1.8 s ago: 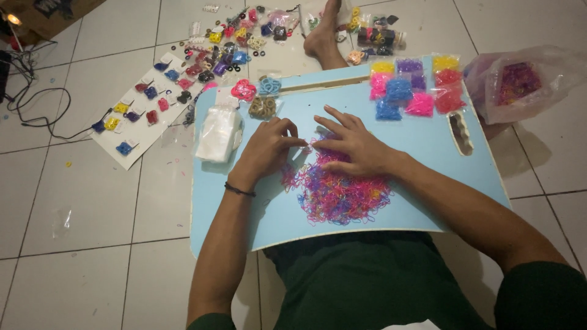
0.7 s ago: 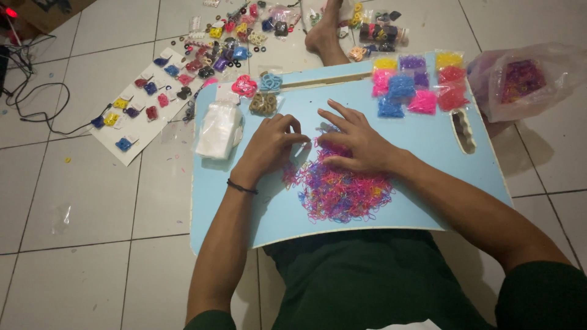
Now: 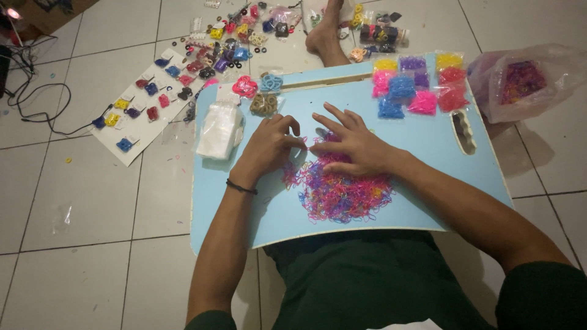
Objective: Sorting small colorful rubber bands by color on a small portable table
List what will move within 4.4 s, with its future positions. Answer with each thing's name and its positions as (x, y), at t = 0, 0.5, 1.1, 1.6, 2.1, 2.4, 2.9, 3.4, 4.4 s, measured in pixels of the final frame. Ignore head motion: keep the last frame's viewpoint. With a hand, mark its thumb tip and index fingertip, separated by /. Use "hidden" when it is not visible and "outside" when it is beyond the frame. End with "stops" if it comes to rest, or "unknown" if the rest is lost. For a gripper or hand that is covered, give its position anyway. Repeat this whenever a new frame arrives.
left hand: (289, 138)/(304, 149) (286, 135)/(299, 140) (301, 144)/(299, 140) (288, 144)/(299, 143) (286, 144)/(300, 142) (285, 142)/(298, 141) (284, 134)/(292, 127) (294, 137)/(295, 136) (310, 142)/(312, 139)
right hand: (322, 170)/(308, 149) (323, 167)/(318, 151) (322, 166)/(309, 140) (321, 165)/(306, 139) (320, 165)/(305, 137) (320, 166)/(307, 139) (324, 157)/(315, 130) (324, 156)/(317, 134) (323, 159)/(314, 141)

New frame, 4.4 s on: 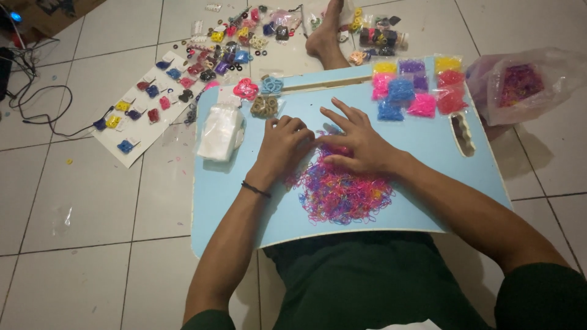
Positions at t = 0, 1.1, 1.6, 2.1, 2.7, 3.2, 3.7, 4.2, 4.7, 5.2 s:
left hand: (310, 144)/(312, 141) (296, 142)/(309, 139) (297, 142)/(307, 146) (295, 139)/(307, 142) (290, 138)/(300, 136) (295, 143)/(307, 141) (291, 139)/(304, 134) (291, 137)/(309, 129) (281, 133)/(284, 132) (286, 139)/(302, 138)

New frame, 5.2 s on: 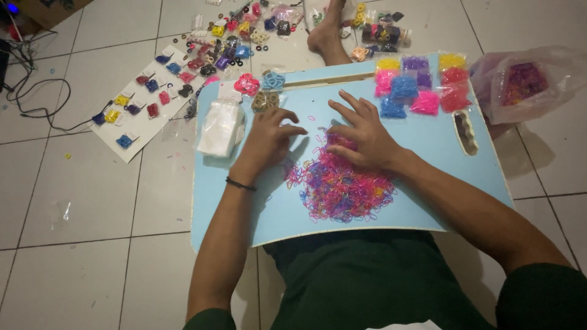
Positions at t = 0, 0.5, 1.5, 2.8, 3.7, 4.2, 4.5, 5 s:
left hand: (287, 135)/(303, 134) (287, 132)/(307, 124) (293, 143)/(315, 148) (307, 135)/(328, 129) (304, 134)/(330, 130) (304, 132)/(324, 130) stops
right hand: (327, 149)/(326, 133) (326, 147)/(327, 132) (327, 143)/(329, 129) (341, 123)/(337, 123) (343, 123)/(337, 127) (340, 128)/(335, 131) (337, 134)/(331, 129) (337, 133)/(331, 126)

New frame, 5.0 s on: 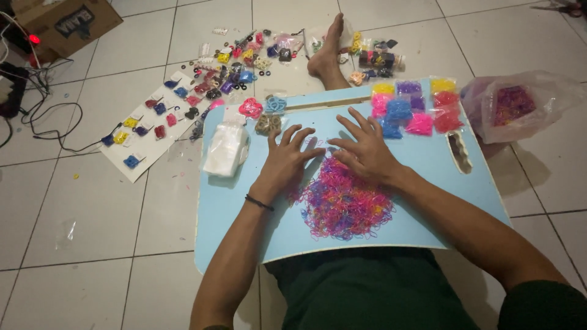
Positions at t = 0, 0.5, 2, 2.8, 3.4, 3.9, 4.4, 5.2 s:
left hand: (302, 153)/(323, 152) (300, 152)/(321, 151) (306, 148)/(315, 145) (298, 145)/(307, 140) (300, 152)/(311, 146) (305, 156)/(320, 146) (302, 153)/(317, 138) (300, 152)/(317, 138)
right hand: (335, 153)/(329, 146) (329, 159)/(323, 147) (332, 156)/(328, 148) (332, 155)/(329, 148) (331, 157)/(326, 147) (330, 157)/(328, 144) (330, 157)/(328, 147) (332, 185)/(329, 169)

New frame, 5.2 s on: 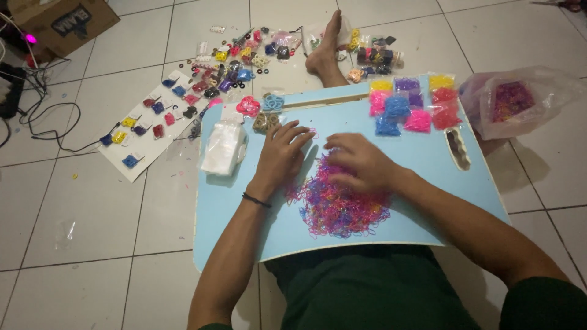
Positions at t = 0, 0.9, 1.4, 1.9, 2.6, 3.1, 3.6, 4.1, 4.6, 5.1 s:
pile of mixed colorful rubber bands: (345, 196) (352, 186) (354, 174) (355, 176) (356, 177) (360, 176) (358, 177) (357, 183) (352, 184) (357, 182)
left hand: (298, 149)/(315, 134) (291, 140)/(308, 126) (279, 133)/(293, 116) (280, 131)/(291, 115) (276, 139)/(288, 124) (276, 211)/(285, 187) (263, 204)/(275, 183) (295, 170)/(306, 157) (300, 152)/(299, 148) (294, 191)/(305, 184)
right hand: (330, 181)/(327, 165) (328, 170)/(329, 163) (322, 229)/(307, 222) (319, 222)/(298, 199) (317, 209)/(305, 184) (313, 207)/(294, 177) (311, 202)/(307, 179) (320, 172)/(317, 155) (330, 154)/(329, 141) (319, 190)/(306, 173)

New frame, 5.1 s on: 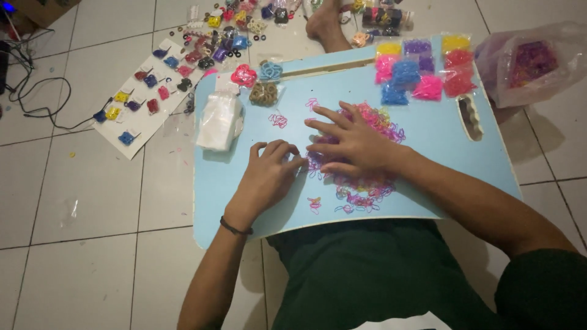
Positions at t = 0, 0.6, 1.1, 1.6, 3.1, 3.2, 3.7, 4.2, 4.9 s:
left hand: (294, 170)/(304, 162) (291, 167)/(302, 160) (287, 160)/(294, 152) (294, 152)/(295, 146) (275, 172)/(283, 167) (271, 180)/(284, 170) (278, 183)/(295, 169) (273, 179)/(290, 162) (274, 104)/(284, 93)
right hand: (320, 168)/(306, 150) (320, 169)/(319, 154) (321, 167)/(318, 152) (322, 167)/(320, 153) (331, 130)/(330, 126) (330, 131)/(329, 126) (314, 182)/(299, 163) (310, 177)/(303, 155) (304, 134)/(313, 121)

